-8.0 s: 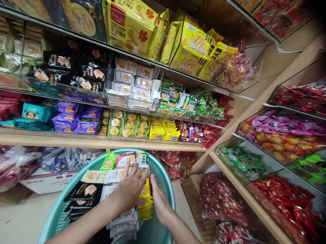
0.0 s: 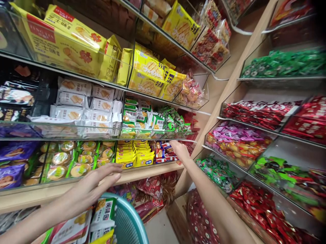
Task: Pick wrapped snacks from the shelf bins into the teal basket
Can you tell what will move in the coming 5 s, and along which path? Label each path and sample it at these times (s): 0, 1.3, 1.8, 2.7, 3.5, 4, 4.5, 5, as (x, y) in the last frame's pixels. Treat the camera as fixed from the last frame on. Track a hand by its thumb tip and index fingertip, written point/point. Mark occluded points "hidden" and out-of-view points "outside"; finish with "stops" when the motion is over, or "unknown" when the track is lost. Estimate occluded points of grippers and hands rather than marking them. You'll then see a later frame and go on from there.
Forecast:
red and blue cracker packet: hidden (140, 186) (136, 186) (134, 186) (127, 186) (127, 190) (123, 188) (115, 183)
red and blue cracker packet: hidden hidden hidden (175, 148) (174, 152) (140, 195) (134, 200) (127, 194)
left hand: (121, 178)/(124, 169) (149, 182)/(149, 180) (143, 183)/(143, 180) (140, 182)/(141, 178) (133, 182)/(135, 178) (125, 172)/(139, 175) (129, 186)/(133, 184) (126, 187)/(126, 181)
right hand: (172, 146)/(169, 144) (170, 155)/(167, 152) (169, 152)/(168, 153) (173, 145)/(179, 145) (174, 154)/(174, 148) (152, 203)/(141, 194) (144, 204)/(137, 194) (130, 197)/(140, 182)

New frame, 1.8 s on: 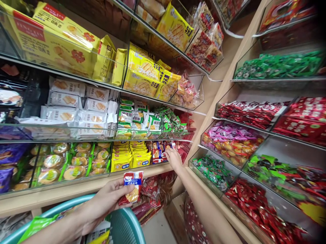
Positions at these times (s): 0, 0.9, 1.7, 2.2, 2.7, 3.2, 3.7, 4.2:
red and blue cracker packet: (131, 188) (129, 188) (123, 188) (122, 192) (117, 190) (109, 185) (105, 213) (108, 222)
red and blue cracker packet: hidden (171, 148) (171, 152) (135, 197) (129, 202) (122, 196) (115, 209) (112, 214)
left hand: (138, 184)/(139, 181) (135, 184)/(137, 179) (128, 183)/(130, 179) (120, 174)/(135, 177) (124, 188)/(128, 186) (121, 189)/(122, 183) (115, 192)/(127, 193) (121, 212)/(124, 208)
right hand: (165, 152)/(165, 153) (170, 145)/(175, 145) (170, 155)/(170, 148) (148, 204)/(136, 196) (140, 206)/(132, 195) (125, 199)/(136, 183) (123, 205)/(123, 189) (116, 207)/(112, 194)

